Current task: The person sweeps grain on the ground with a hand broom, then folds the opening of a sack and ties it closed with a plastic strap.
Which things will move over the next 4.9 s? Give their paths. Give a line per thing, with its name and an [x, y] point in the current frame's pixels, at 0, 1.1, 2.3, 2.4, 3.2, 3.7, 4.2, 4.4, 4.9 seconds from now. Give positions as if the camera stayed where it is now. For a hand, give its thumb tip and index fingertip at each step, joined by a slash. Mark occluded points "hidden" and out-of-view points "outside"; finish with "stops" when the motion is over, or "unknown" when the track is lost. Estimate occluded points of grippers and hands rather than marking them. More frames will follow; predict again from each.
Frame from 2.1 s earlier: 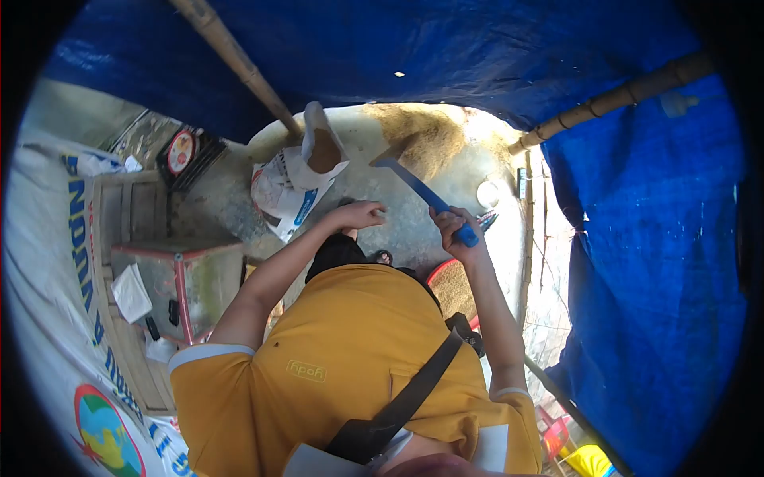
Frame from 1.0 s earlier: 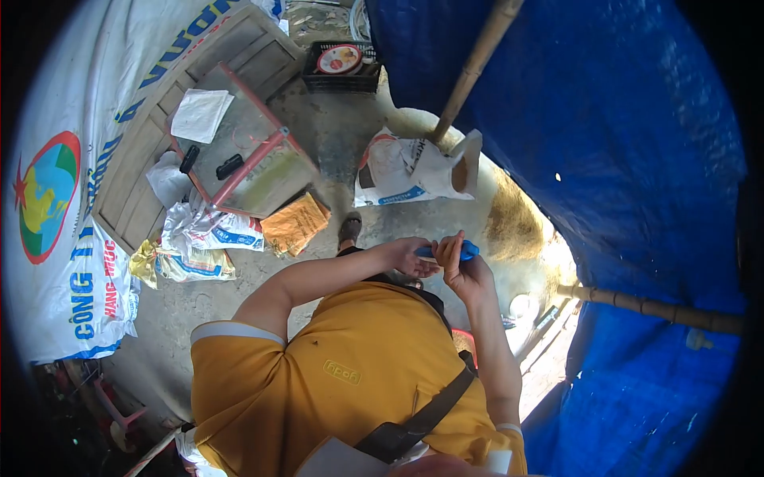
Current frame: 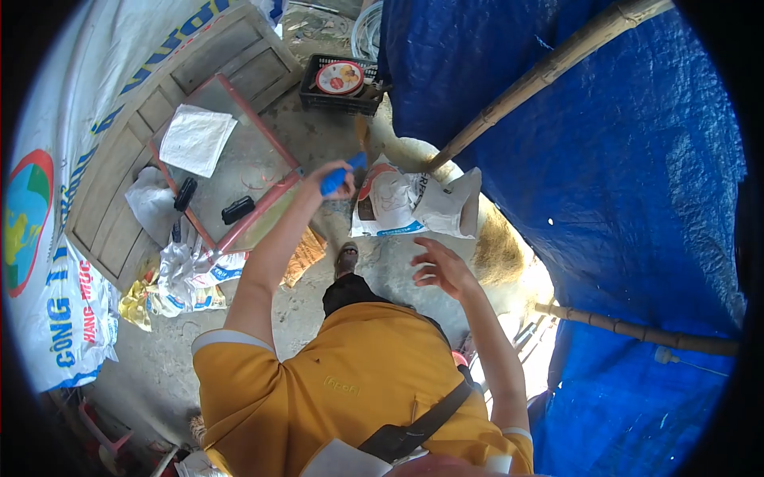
blue-handled straw broom: [355, 163] [323, 158] [303, 151] [301, 151] [291, 149] stops
left hand: [349, 166]/[350, 171] [304, 143]/[303, 148] [265, 130]/[271, 137] [266, 125]/[269, 136] [352, 146]/[356, 139] [478, 247]/[479, 242] [467, 244]/[476, 235] [465, 238]/[467, 233] [454, 232]/[454, 227]
right hand: [430, 245]/[418, 243] [480, 295]/[473, 292] [465, 287]/[463, 284] [464, 286]/[461, 283] [463, 287]/[465, 280] [505, 324]/[504, 317] [509, 309]/[508, 304] [495, 297]/[493, 293] [477, 279]/[473, 278]

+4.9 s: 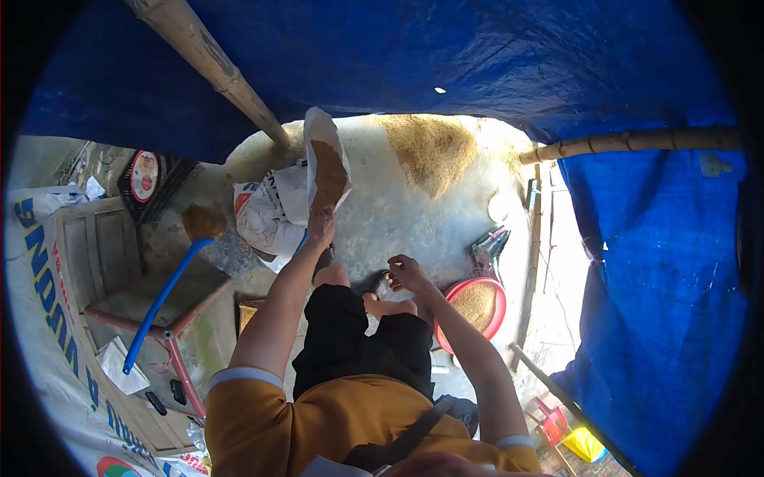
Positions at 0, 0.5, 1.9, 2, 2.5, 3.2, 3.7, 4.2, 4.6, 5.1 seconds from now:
white printed woven sack of grain: [296, 191] [296, 208] [258, 215] [263, 207] [363, 205] [428, 250] [368, 210] [365, 207] [365, 207] [359, 213]
left hand: [330, 221]/[327, 214] [323, 244]/[317, 245] [213, 266]/[209, 268] [210, 255]/[206, 259] [334, 267]/[312, 264] [436, 281]/[432, 259] [422, 259]/[416, 254] [357, 258]/[355, 255] [331, 276]/[327, 270] [360, 271]/[351, 276]
right hand: [392, 266]/[389, 263] [345, 242]/[351, 239] [330, 234]/[343, 244] [346, 229]/[354, 244] [461, 332]/[459, 341] [465, 323]/[458, 328] [414, 329]/[413, 327] [445, 301]/[449, 310] [454, 251]/[489, 232] [453, 228]/[478, 214]

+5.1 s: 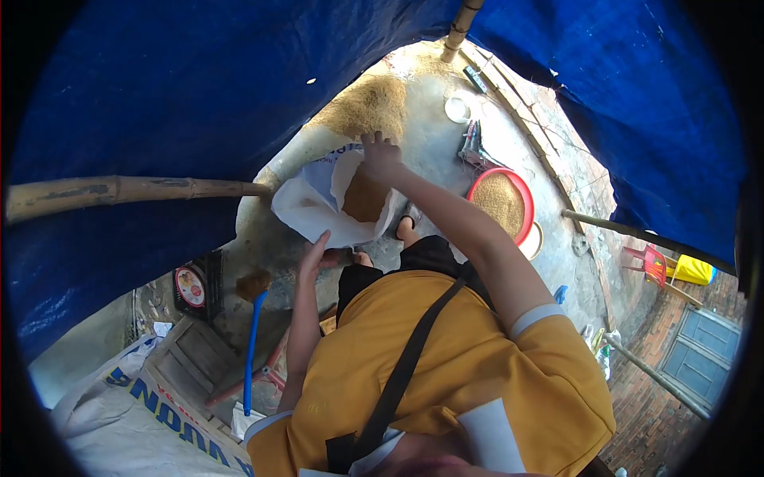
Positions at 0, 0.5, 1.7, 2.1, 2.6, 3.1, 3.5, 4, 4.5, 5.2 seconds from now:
white printed woven sack of grain: [339, 197] [359, 191] [366, 198] [367, 205] [366, 189] [355, 198] [363, 194] [369, 189] [365, 184] [356, 189]
left hand: [328, 232]/[331, 239] [339, 233]/[343, 241] [316, 225]/[310, 245] [322, 228]/[326, 242] [298, 214]/[300, 230] [325, 193]/[298, 183] [341, 163]/[293, 171] [309, 167]/[311, 158] [286, 170]/[284, 171] [306, 187]/[292, 186]
right hand: [362, 162]/[372, 139] [424, 195]/[422, 193] [428, 196]/[438, 193] [422, 188]/[431, 203] [439, 172]/[448, 187] [376, 217]/[390, 167] [385, 225]/[377, 193] [403, 225]/[400, 218] [406, 220]/[400, 213] [411, 243]/[405, 226]

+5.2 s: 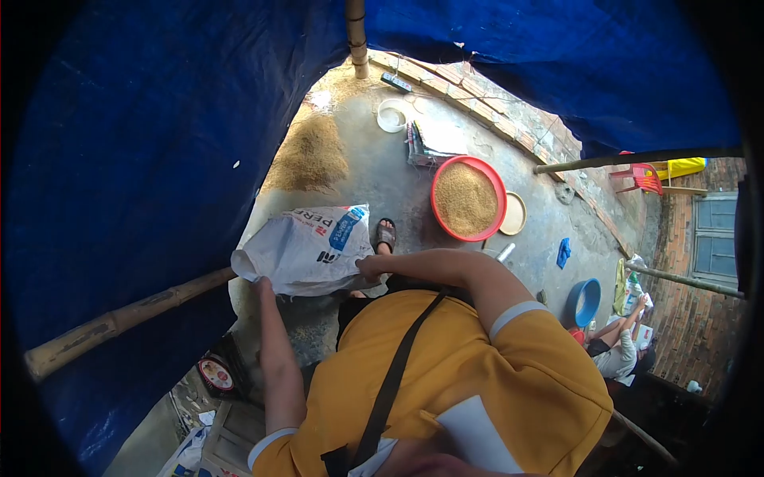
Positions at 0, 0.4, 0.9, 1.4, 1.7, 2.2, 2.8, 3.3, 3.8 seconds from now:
white printed woven sack of grain: [308, 249] [310, 246] [308, 251] [314, 265] [317, 260] [306, 264] [316, 256] [313, 260] [307, 265]
left hand: [266, 263]/[256, 266] [280, 252]/[274, 257] [274, 264]/[256, 263] [296, 303]/[295, 307] [308, 281]/[304, 283] [274, 291]/[281, 296] [299, 285]/[292, 277] [291, 276]/[281, 276] [279, 289]/[272, 287]
right hand: [374, 281]/[364, 266] [351, 276]/[354, 263] [362, 246]/[371, 240] [354, 233]/[360, 227] [356, 239]/[356, 236] [359, 215]/[368, 212] [357, 244]/[333, 218] [348, 246]/[342, 238] [352, 239]/[355, 236]

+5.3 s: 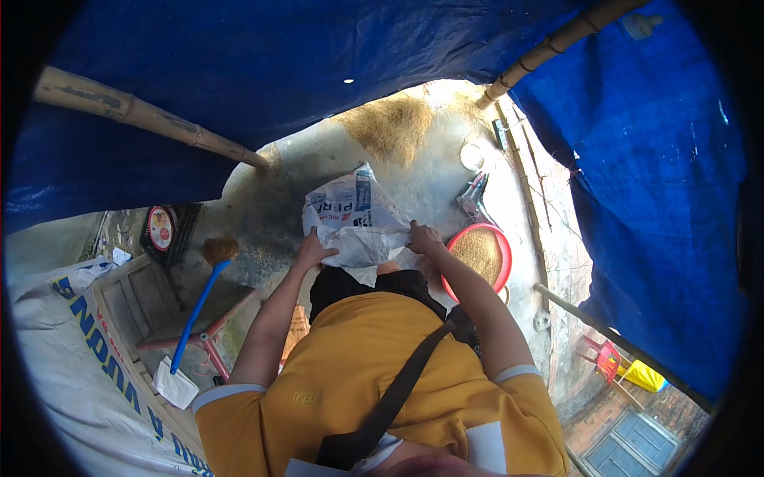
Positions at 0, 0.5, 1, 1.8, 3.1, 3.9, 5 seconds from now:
white printed woven sack of grain: [356, 221] [368, 213] [364, 223] [358, 214] [363, 207] [357, 204] [355, 210]
left hand: [334, 248]/[318, 227] [330, 209]/[329, 201] [335, 224]/[331, 222] [323, 228]/[321, 218] [339, 209]/[330, 207] [324, 222]/[319, 212] [322, 216]/[317, 209]
right hand: [412, 245]/[412, 222] [420, 217]/[420, 206] [405, 227]/[406, 220] [418, 222]/[414, 211] [407, 225]/[410, 220] [423, 215]/[424, 213] [413, 213]/[416, 208]

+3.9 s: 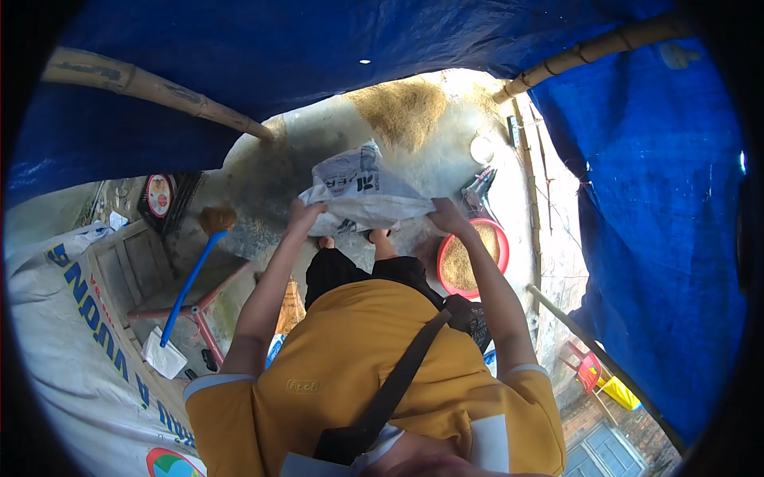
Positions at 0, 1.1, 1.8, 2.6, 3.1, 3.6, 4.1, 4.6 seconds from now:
left hand: [326, 210]/[321, 198] [323, 201]/[319, 193] [333, 199]/[330, 194] [324, 210]/[322, 202] [323, 213]/[323, 206] [325, 200]/[326, 188] [324, 199]/[325, 191] [332, 222]/[326, 217]
right hand: [427, 212]/[429, 209] [418, 207]/[421, 202] [417, 216]/[419, 213] [426, 224]/[427, 221] [423, 224]/[424, 222] [446, 219]/[445, 214] [444, 217]/[444, 213] [417, 234]/[418, 228]

